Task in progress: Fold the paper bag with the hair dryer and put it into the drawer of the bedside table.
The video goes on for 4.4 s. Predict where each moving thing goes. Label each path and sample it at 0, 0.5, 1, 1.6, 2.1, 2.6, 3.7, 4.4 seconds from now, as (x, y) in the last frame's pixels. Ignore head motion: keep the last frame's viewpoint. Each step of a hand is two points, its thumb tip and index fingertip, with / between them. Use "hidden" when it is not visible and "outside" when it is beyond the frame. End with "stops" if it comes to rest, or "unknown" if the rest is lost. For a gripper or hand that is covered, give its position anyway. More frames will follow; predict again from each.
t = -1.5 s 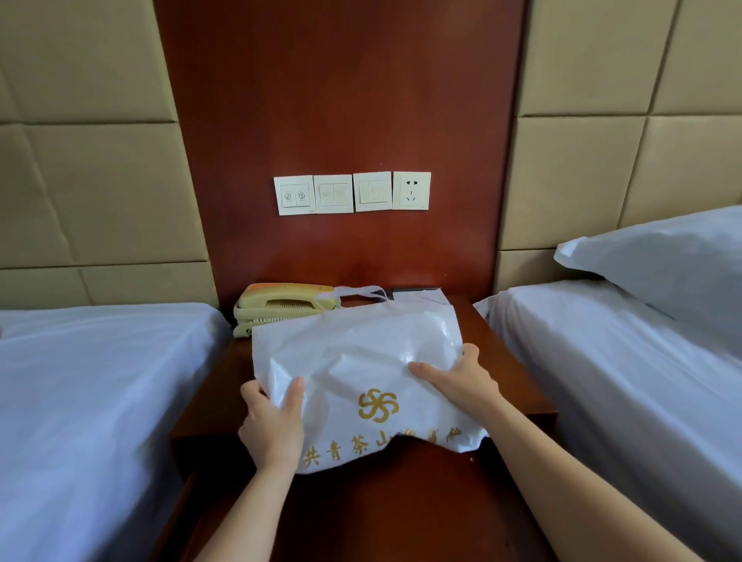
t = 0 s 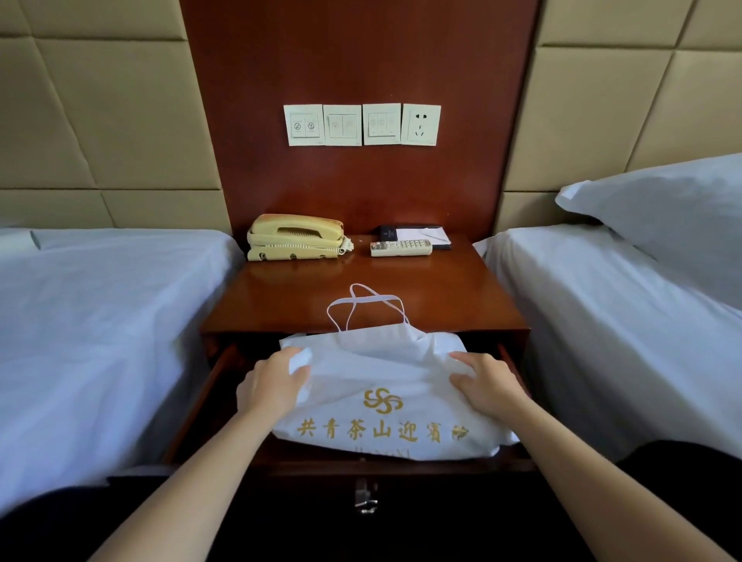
white paper bag with gold logo: (380, 394) (381, 399) (382, 413) (383, 399) (378, 398) (379, 387) (378, 351) hidden
wooden drawer with metal ring pull: (362, 469) (362, 469) (362, 469) (362, 469) (362, 469) (363, 453) (366, 391) (368, 352)
left hand: (305, 359)/(299, 343) (313, 372)/(294, 341) (382, 387)/(365, 344) (392, 365)/(364, 346) (383, 378)/(374, 345) (345, 393)/(348, 348) (381, 383)/(369, 353) (382, 342)/(365, 325)
right hand: (452, 373)/(451, 350) (448, 364)/(447, 344) (390, 376)/(386, 345) (396, 344)/(403, 340) (403, 429)/(404, 351) (406, 419)/(409, 343) (397, 381)/(411, 344) (393, 354)/(419, 328)

